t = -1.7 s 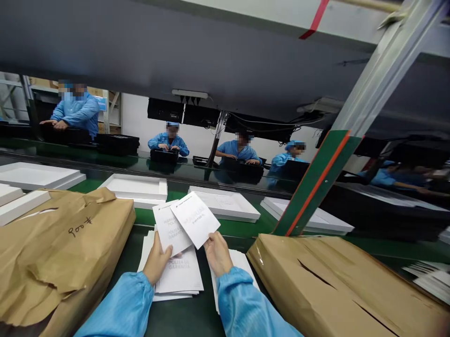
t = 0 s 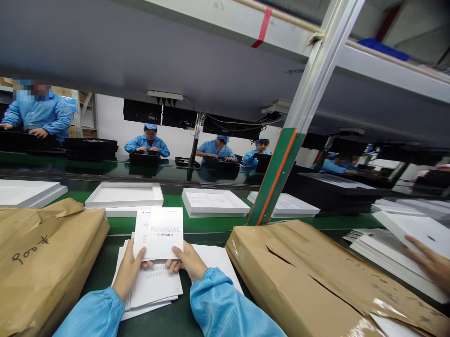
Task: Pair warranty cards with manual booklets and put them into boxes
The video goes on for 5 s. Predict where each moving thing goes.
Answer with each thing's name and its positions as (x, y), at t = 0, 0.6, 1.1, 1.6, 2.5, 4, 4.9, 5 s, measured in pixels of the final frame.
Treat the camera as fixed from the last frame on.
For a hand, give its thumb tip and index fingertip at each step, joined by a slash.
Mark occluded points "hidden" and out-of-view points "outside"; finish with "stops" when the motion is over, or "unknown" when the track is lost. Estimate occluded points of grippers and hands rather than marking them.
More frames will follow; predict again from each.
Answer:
white warranty policy card: (143, 233) (144, 233) (145, 233) (142, 234) hidden (148, 200) stops
white manual booklet: (165, 233) (166, 233) (167, 233) (165, 234) (186, 213) (166, 200) stops
white warranty policy card: (157, 278) (157, 278) (157, 278) (157, 278) (157, 278) (157, 278) (168, 242) (168, 242)
right hand: (173, 243)/(170, 243) (172, 244)/(169, 242) (172, 244)/(169, 242) (172, 244)/(169, 242) (191, 228)/(188, 231) (177, 232)/(177, 220) (189, 241)/(191, 225) (190, 241)/(191, 225)

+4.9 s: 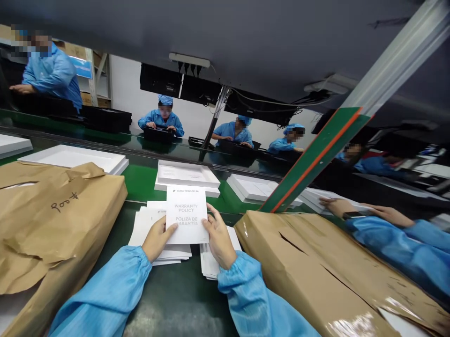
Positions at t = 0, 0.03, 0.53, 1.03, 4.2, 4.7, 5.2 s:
white warranty policy card: (186, 214) (187, 214) (174, 211) (174, 212) hidden hidden hidden
white manual booklet: (212, 257) (212, 257) (222, 254) (222, 252) hidden hidden (218, 198)
left hand: (176, 222)/(177, 214) (176, 221)/(178, 213) (166, 216)/(166, 207) (167, 217)/(167, 208) unknown
right hand: (206, 216)/(208, 203) (208, 216)/(209, 203) (234, 267)/(236, 244) (241, 267)/(241, 240) unknown

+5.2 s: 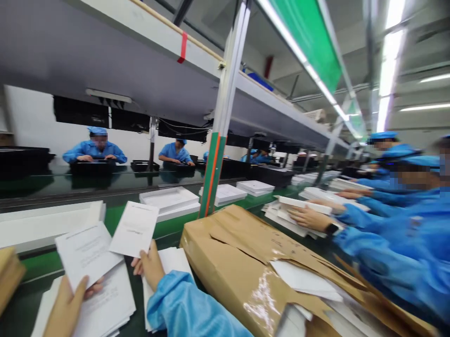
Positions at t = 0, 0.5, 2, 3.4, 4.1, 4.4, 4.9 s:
white warranty policy card: hidden (74, 263) (50, 274) hidden (68, 225) stops
white manual booklet: (134, 229) (125, 236) (102, 242) (106, 233) (96, 218) (102, 213) (98, 215)
right hand: (138, 247)/(140, 245) (138, 246)/(141, 241) (131, 247)/(138, 244) (141, 238)/(146, 228) (130, 219)/(132, 214) (132, 210)/(136, 205) (125, 218)/(127, 211)

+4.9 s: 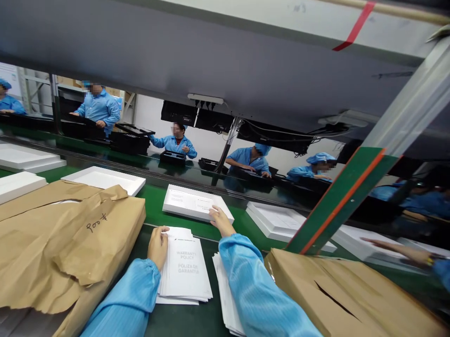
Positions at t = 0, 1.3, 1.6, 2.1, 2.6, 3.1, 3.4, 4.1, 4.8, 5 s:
white manual booklet: (204, 204) (226, 214) (226, 214) (226, 214) (226, 214) (226, 214) (226, 214) hidden hidden hidden
white warranty policy card: (187, 265) (194, 237) (195, 239) (196, 239) (196, 239) (196, 239) (196, 241) (195, 241) (194, 237) (221, 262)
white manual booklet: (224, 286) (224, 286) (246, 300) (247, 301) (246, 300) (245, 300) (246, 301) (243, 289) (239, 288) (244, 312)
left hand: (165, 234)/(169, 231) (191, 245)/(191, 237) (192, 245)/(192, 238) (193, 247)/(194, 241) (195, 248)/(195, 242) (194, 248)/(194, 241) (195, 249)/(194, 241) (196, 250)/(193, 241) (196, 247)/(194, 237) (218, 268)/(217, 256)
right hand: (211, 213)/(210, 207) (249, 284)/(247, 271) (264, 327)/(265, 295) (267, 325)/(270, 294) (268, 326)/(270, 292) (266, 327)/(264, 299) outside/(252, 334) (273, 335)/(270, 310) (269, 326)/(265, 308) (266, 324)/(264, 307)

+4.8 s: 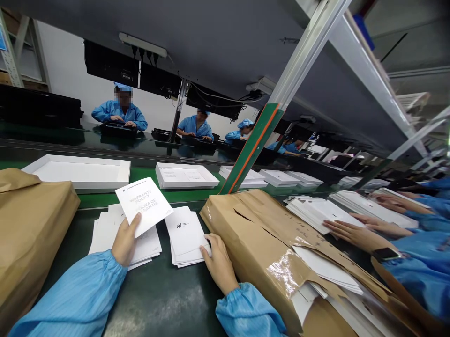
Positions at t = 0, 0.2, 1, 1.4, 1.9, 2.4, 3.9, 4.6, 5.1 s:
white warranty policy card: (144, 205) (172, 217) (180, 229) (181, 229) (182, 229) (173, 215) hidden (112, 168) (112, 168)
white manual booklet: (186, 231) (190, 246) (195, 246) (198, 239) (202, 244) (222, 228) (179, 193) (155, 160) (154, 169)
left hand: (142, 214)/(142, 206) (164, 225)/(165, 214) (172, 234)/(175, 226) (174, 234)/(176, 226) (172, 235)/(175, 227) (165, 226)/(164, 216) unknown
right hand: (205, 247)/(203, 237) (204, 247)/(203, 236) (207, 242)/(207, 227) (204, 239)/(203, 225) (209, 232)/(209, 220) (234, 225)/(233, 223) (184, 199)/(182, 197) (157, 164)/(158, 163) (161, 167)/(163, 166)

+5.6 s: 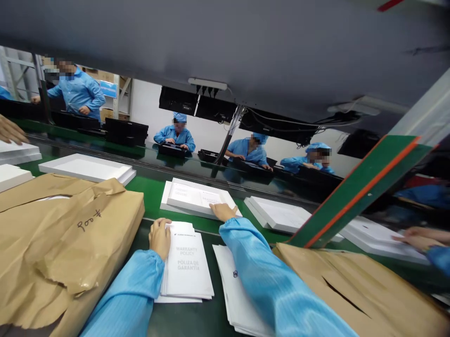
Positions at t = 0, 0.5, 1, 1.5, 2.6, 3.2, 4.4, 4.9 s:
white manual booklet: (210, 199) (222, 206) (222, 206) (222, 206) (222, 206) (222, 206) hidden hidden
white warranty policy card: (187, 263) (187, 262) (186, 261) (204, 243) (191, 234) (183, 228) (198, 223) (198, 239)
white manual booklet: (233, 281) (233, 281) (233, 281) (233, 281) (262, 278) (202, 228) (231, 221) (223, 226)
left hand: (166, 229)/(172, 224) (169, 237)/(168, 224) (179, 245)/(169, 225) (183, 235)/(186, 230) (182, 235)/(181, 224) (191, 240)/(186, 225) (194, 242)/(191, 235) (190, 240)/(188, 235)
right hand: (210, 204)/(211, 209) (207, 278)/(205, 253) (205, 277)/(205, 252) (218, 259)/(216, 256) (284, 297)/(282, 293) (190, 262)/(190, 241) (236, 242)/(233, 238) (232, 243)/(228, 240)

